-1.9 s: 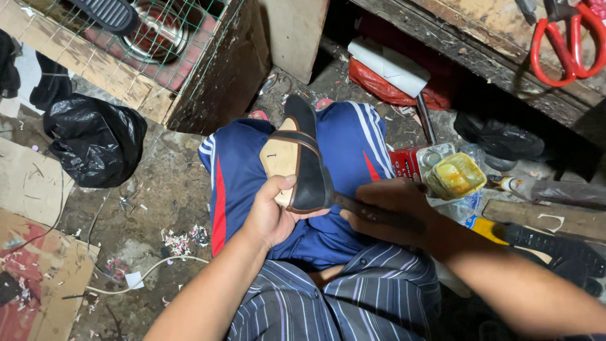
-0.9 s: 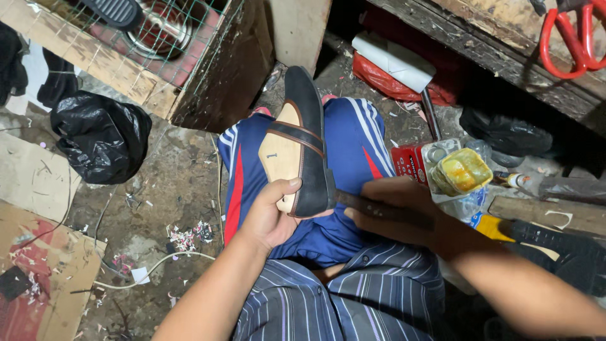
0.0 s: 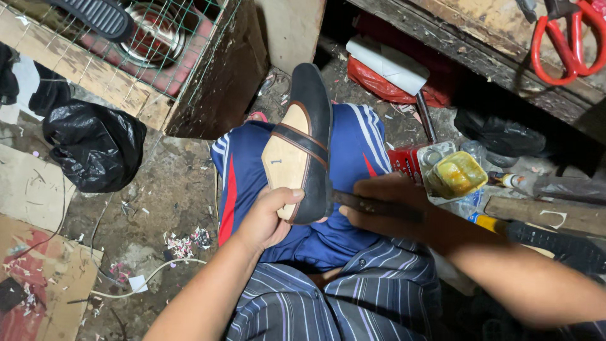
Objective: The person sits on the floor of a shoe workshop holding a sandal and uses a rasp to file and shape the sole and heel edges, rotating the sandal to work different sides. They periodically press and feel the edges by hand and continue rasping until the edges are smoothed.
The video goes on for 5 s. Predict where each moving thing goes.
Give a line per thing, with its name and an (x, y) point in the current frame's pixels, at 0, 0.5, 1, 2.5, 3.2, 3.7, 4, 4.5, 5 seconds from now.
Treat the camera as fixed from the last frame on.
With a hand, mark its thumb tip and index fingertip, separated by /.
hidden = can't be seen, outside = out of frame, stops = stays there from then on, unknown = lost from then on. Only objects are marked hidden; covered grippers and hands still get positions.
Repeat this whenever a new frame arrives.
black strapped shoe on wooden last: (300, 147) (301, 149) (279, 154) (246, 187) (259, 217) (254, 210) (248, 208) (258, 216) (247, 217)
metal cobbler's hammer with wooden handle: (377, 207) (378, 194) (376, 186) (315, 178) (340, 203) (326, 176) (320, 172) (336, 200) (337, 200)
left hand: (297, 190)/(316, 175) (296, 193)/(314, 177) (290, 225)/(306, 190) (239, 144)/(206, 132) (245, 165)/(230, 141) (257, 167)/(229, 143) (240, 156)/(208, 136) (239, 149)/(233, 139) (193, 147)/(211, 140)
right hand: (348, 213)/(372, 210) (345, 205)/(365, 200) (338, 223)/(357, 204) (283, 195)/(299, 205) (315, 224)/(319, 220) (296, 204)/(313, 211) (284, 199)/(305, 207) (341, 214)/(324, 189) (302, 225)/(308, 214)

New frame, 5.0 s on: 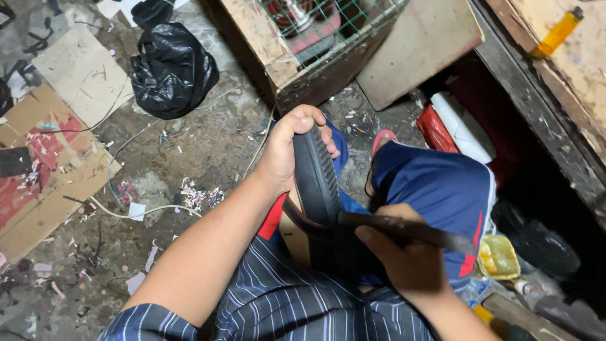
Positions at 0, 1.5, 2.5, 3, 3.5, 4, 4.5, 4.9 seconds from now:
black strapped shoe on wooden last: (316, 204) (330, 194) (387, 231) (382, 211) (399, 195) (347, 209) (332, 160) (330, 160)
metal cobbler's hammer with wooden handle: (405, 228) (399, 107) (529, 252) (552, 267) (571, 236) (430, 299) (429, 262) (442, 260)
left hand: (306, 121)/(320, 122) (336, 112)/(344, 122) (426, 284)/(441, 209) (414, 255)/(448, 207) (433, 246)/(456, 166) (325, 197)/(373, 222) (335, 163)/(349, 163) (332, 165)/(355, 171)
right hand: (360, 234)/(370, 228) (354, 127)/(361, 129) (476, 269)/(480, 269) (461, 262)/(488, 266) (464, 234)/(497, 222) (381, 297)/(406, 254) (374, 252)/(390, 260) (382, 256)/(405, 270)

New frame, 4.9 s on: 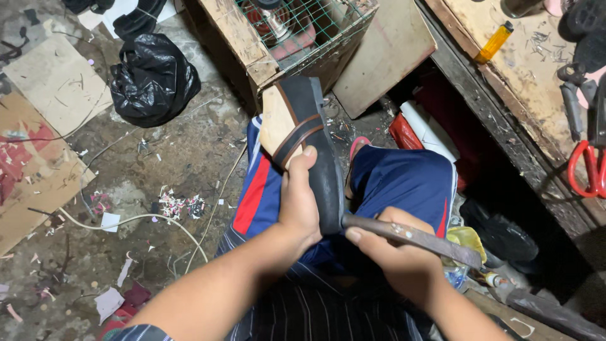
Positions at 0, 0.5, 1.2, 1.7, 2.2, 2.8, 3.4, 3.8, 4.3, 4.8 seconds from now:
black strapped shoe on wooden last: (306, 150) (314, 148) (310, 153) (313, 138) (311, 141) (306, 127) (308, 130) (306, 130) (335, 164) (356, 205)
metal cobbler's hammer with wooden handle: (409, 236) (402, 231) (404, 228) (391, 214) (400, 205) (393, 194) (387, 222) (419, 198) (459, 257) (499, 282)
left hand: (308, 153)/(330, 160) (316, 160)/(332, 156) (318, 172)/(322, 148) (320, 153)/(327, 145) (321, 150)/(325, 133) (319, 136)/(320, 124) (316, 141)/(326, 126) (313, 131)/(322, 129) (272, 143)/(311, 131) (352, 146)/(346, 144)
right hand: (356, 237)/(377, 249) (354, 223)/(368, 236) (356, 226)/(375, 235) (338, 212)/(363, 220) (346, 211)/(366, 220) (337, 203)/(365, 204) (330, 212)/(360, 221) (367, 190)/(381, 199) (406, 243)/(438, 228) (452, 283)/(457, 279)

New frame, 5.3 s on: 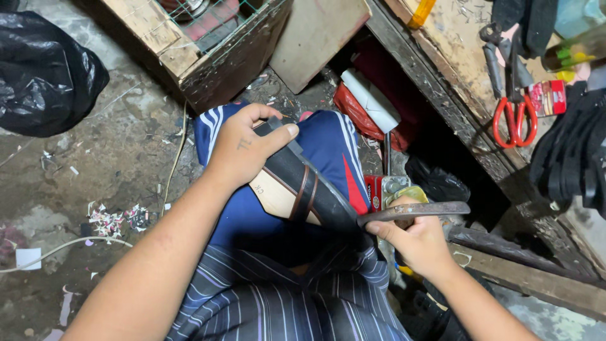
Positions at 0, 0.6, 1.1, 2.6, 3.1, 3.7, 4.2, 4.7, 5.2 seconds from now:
black strapped shoe on wooden last: (298, 185) (302, 187) (292, 206) (296, 196) (293, 198) (287, 195) (288, 199) (286, 196) (280, 191)
metal cobbler's hammer with wooden handle: (414, 211) (383, 167) (406, 239) (384, 217) (376, 207) (356, 208) (380, 251) (366, 199) (363, 168)
left hand: (294, 131)/(283, 121) (299, 130)/(285, 119) (299, 156)/(289, 154) (312, 151)/(296, 126) (314, 152)/(299, 134) (312, 150)/(297, 138) (304, 157)/(295, 144) (304, 150)/(293, 135) (288, 143)/(280, 138)
right hand: (372, 228)/(382, 225) (343, 198)/(353, 193) (364, 254)/(373, 252) (344, 231)/(370, 224) (337, 229)/(356, 222) (323, 231)/(344, 219) (335, 253)/(357, 253) (324, 217)/(338, 213) (328, 195)/(339, 188)

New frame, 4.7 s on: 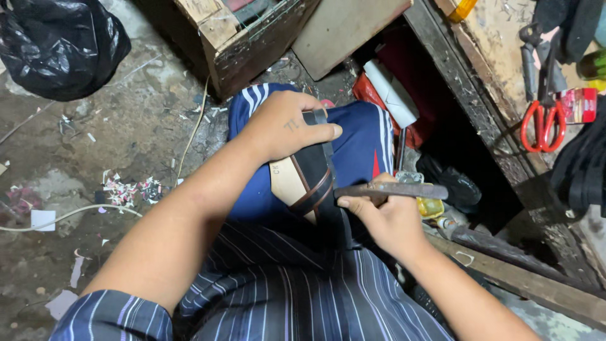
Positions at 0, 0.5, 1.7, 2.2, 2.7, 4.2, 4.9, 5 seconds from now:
black strapped shoe on wooden last: (311, 180) (306, 174) (365, 187) (368, 189) (376, 149) (366, 139) (338, 130) (338, 130)
metal cobbler's hammer with wooden handle: (390, 190) (391, 159) hidden hidden hidden (385, 218) (472, 196) outside
left hand: (335, 135)/(322, 121) (320, 127)/(310, 122) (358, 148)/(367, 116) (359, 157)/(370, 121) (391, 209)/(371, 94) (334, 146)/(338, 88) (323, 158)/(358, 100) (324, 160)/(358, 102)
right hand: (345, 204)/(359, 202) (352, 183)/(362, 177) (378, 214)/(362, 165) (372, 231)/(364, 171) (358, 224)/(377, 145) (396, 163)/(407, 121) (449, 238)/(454, 228) (483, 224)/(477, 224)

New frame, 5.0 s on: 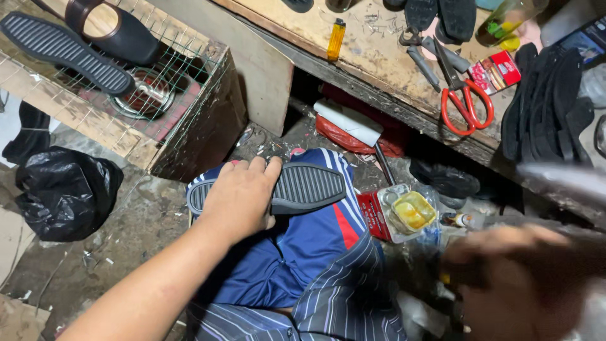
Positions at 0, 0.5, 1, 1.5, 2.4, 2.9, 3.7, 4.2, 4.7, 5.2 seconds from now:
black strapped shoe on wooden last: (268, 189) (268, 188) (269, 187) (271, 190) (277, 188) (276, 187) (271, 190) (272, 185) (277, 193) (296, 222)
metal cobbler's hammer with wooden handle: (566, 204) (367, 208) (350, 199) (538, 164) (296, 188) (361, 175) (246, 215) (244, 205) (346, 262) (313, 276)
left hand: (267, 221)/(275, 160) (269, 217)/(275, 161) (268, 214)/(274, 163) (269, 213)/(277, 163) (234, 188)/(222, 177) (233, 188)/(219, 178) (244, 220)/(222, 181) (243, 216)/(221, 177) (232, 215)/(226, 192) (236, 244)/(228, 212)
right hand: (431, 229)/(432, 228) (366, 237)/(378, 231) (367, 243)/(374, 229) (431, 212)/(441, 214) (336, 232)/(344, 226) (333, 239)/(349, 229) (286, 237)/(294, 215) (304, 242)/(312, 227) (386, 289)/(387, 261) (390, 236)/(395, 196)

